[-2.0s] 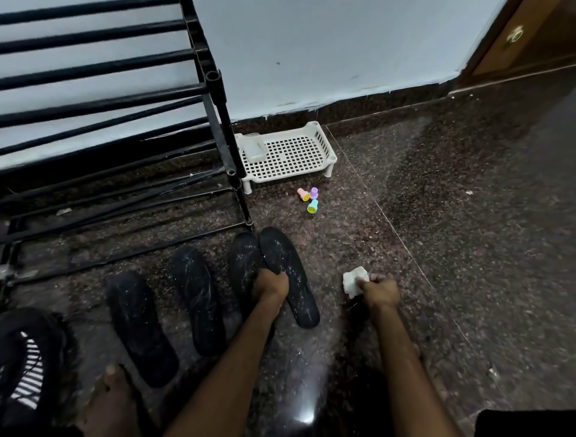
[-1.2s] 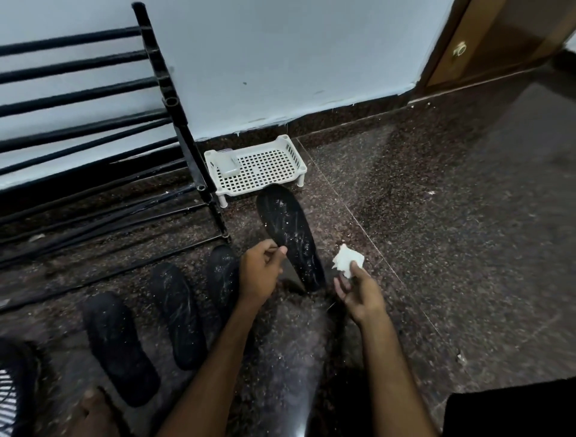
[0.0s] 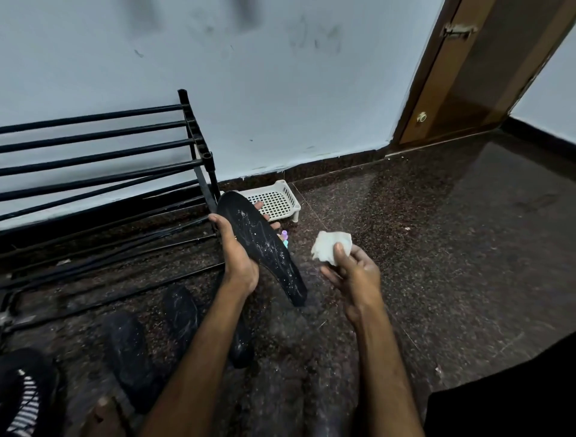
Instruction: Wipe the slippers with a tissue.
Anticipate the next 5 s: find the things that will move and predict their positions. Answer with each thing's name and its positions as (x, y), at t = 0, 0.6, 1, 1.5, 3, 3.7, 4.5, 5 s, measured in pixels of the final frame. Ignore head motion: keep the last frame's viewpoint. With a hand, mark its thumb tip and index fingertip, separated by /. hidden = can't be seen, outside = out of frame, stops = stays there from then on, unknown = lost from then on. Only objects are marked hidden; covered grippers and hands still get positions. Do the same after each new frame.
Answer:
black insole: (261, 241) (271, 240) (286, 252) (287, 250) (272, 238) (268, 259) (267, 265) (296, 297)
white tissue: (330, 247) (303, 289) (304, 238) (303, 257) (311, 306) (321, 314) (330, 276) (325, 228)
left hand: (214, 217)/(264, 207) (241, 205)/(282, 206) (253, 215)/(296, 219) (266, 210)/(302, 216) (244, 199)/(278, 205) (231, 219)/(273, 221) (224, 219)/(275, 220) (271, 237)/(315, 250)
right hand: (336, 247)/(337, 243) (306, 292)/(312, 292) (305, 242)/(309, 238) (311, 261)/(313, 260) (318, 302)/(310, 307) (325, 303)/(314, 306) (333, 276)/(334, 270) (319, 228)/(323, 216)

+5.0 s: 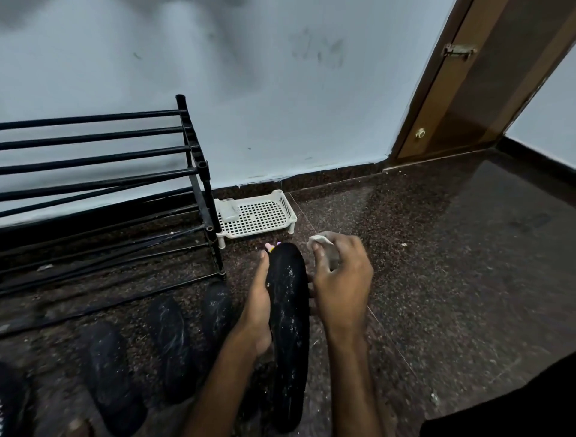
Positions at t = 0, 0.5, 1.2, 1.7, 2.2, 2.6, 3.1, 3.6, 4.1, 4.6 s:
black insole: (290, 320) (290, 323) (288, 323) (281, 318) (285, 314) (286, 315) (279, 313) stops
white tissue: (323, 247) (287, 250) (281, 249) (284, 261) (300, 245) (295, 241) (276, 258) (304, 245) (286, 241) (296, 251)
left hand: (266, 254)/(312, 270) (268, 243)/(309, 252) (263, 249)/(306, 255) (260, 251)/(301, 260) (271, 248)/(311, 257) (272, 247)/(312, 257) (263, 243)/(305, 254) (268, 246)/(307, 255) stops
right hand: (317, 247)/(322, 234) (284, 253)/(283, 244) (280, 253)/(276, 239) (287, 264)/(279, 251) (300, 247)/(299, 237) (295, 244)/(293, 233) (280, 260)/(271, 249) (306, 249)/(302, 237) (289, 247)/(284, 233) (297, 253)/(292, 241)

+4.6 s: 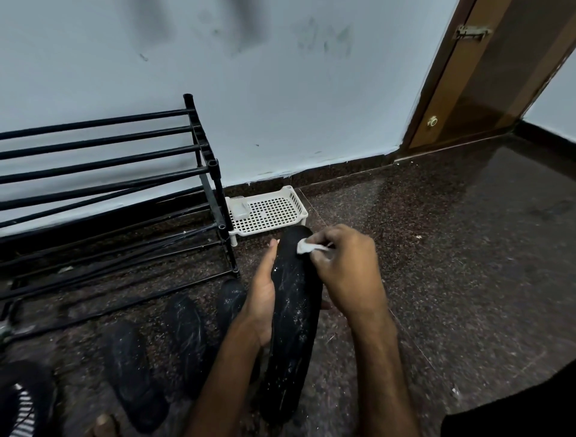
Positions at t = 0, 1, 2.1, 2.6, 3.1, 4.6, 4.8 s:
black insole: (295, 312) (294, 310) (296, 295) (303, 296) (296, 286) (275, 285) (285, 291)
white tissue: (311, 247) (282, 258) (303, 244) (292, 253) (285, 285) (345, 274) (336, 233)
left hand: (281, 243)/(324, 253) (271, 238)/(317, 251) (267, 233)/(314, 243) (261, 228)/(312, 239) (265, 221)/(287, 232) (233, 227)/(275, 225) (248, 225)/(294, 228)
right hand: (312, 249)/(306, 237) (286, 260)/(276, 248) (295, 248)/(292, 239) (289, 259)/(284, 247) (288, 288)/(275, 283) (341, 274)/(332, 267) (333, 241)/(330, 225)

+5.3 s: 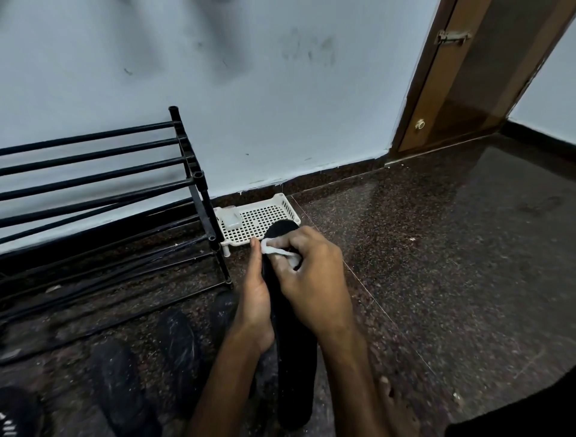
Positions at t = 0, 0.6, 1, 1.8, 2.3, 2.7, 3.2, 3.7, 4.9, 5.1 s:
black insole: (288, 314) (286, 314) (288, 315) (293, 308) (283, 286) (285, 281) (288, 288) (296, 283) (292, 292) (299, 295)
white tissue: (279, 251) (299, 248) (307, 243) (318, 242) (298, 265) (306, 258) (299, 264) (313, 246) (307, 255) (300, 238)
left hand: (257, 240)/(301, 248) (260, 238)/(306, 244) (268, 240)/(314, 250) (254, 249)/(315, 266) (249, 247)/(305, 251) (249, 245)/(303, 249) (253, 245)/(306, 247) (266, 246)/(314, 247) (269, 248)/(317, 256) (286, 248)/(328, 259)
right hand: (274, 255)/(271, 245) (299, 252)/(295, 237) (308, 245)/(305, 232) (312, 238)/(310, 230) (296, 264)/(292, 254) (306, 259)/(302, 249) (298, 262)/(294, 256) (306, 246)/(306, 236) (303, 253)/(304, 248) (296, 241)/(294, 228)

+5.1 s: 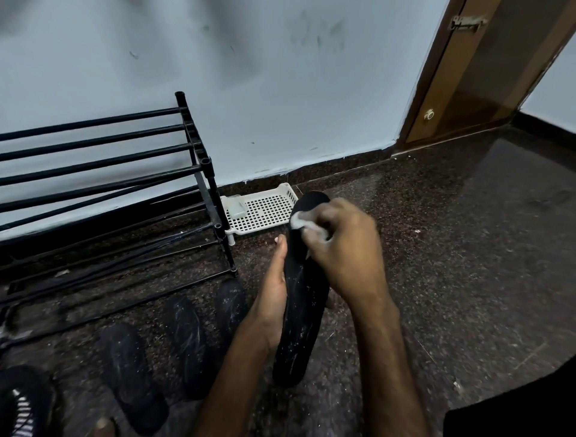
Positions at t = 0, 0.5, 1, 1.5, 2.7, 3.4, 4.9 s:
black insole: (305, 282) (300, 284) (297, 289) (302, 292) stops
white tissue: (307, 225) (306, 257) (330, 257) (342, 233) (330, 262) (317, 254) (319, 235)
left hand: (292, 235)/(334, 247) (287, 236)/(333, 253) (287, 238)/(335, 261) (288, 239)/(339, 262) (283, 238)/(334, 265) (294, 240)/(344, 268) (284, 241)/(341, 275)
right hand: (303, 228)/(301, 216) (302, 257)/(299, 249) (324, 257)/(320, 251) (340, 234)/(335, 226) (326, 263)/(319, 256) (316, 254)/(310, 244) (316, 239)/(311, 229)

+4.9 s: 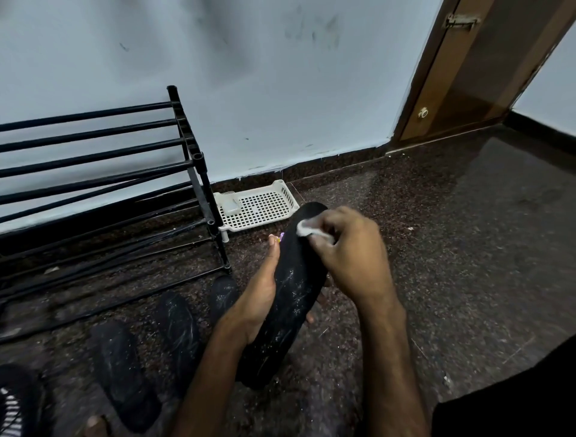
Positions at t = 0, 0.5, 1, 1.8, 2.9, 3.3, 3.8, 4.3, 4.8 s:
black insole: (291, 290) (287, 290) (291, 291) (290, 292) (292, 288) (282, 260) (279, 251) (278, 251) (271, 251)
white tissue: (312, 232) (305, 265) (331, 226) (332, 232) (331, 236) (326, 239) (308, 246) (301, 252) (295, 265)
left hand: (277, 237)/(333, 271) (271, 235)/(325, 267) (279, 238)/(330, 273) (273, 239)/(329, 269) (260, 235)/(325, 259) (256, 232)/(305, 244) (252, 233)/(307, 240) (250, 229)/(301, 232) (242, 227)/(291, 230)
right hand: (309, 236)/(304, 225) (301, 264)/(298, 258) (329, 227)/(325, 217) (328, 233)/(326, 226) (325, 236)/(321, 231) (316, 237)/(317, 227) (300, 246)/(299, 238) (290, 257)/(290, 250) (284, 269)/(282, 264)

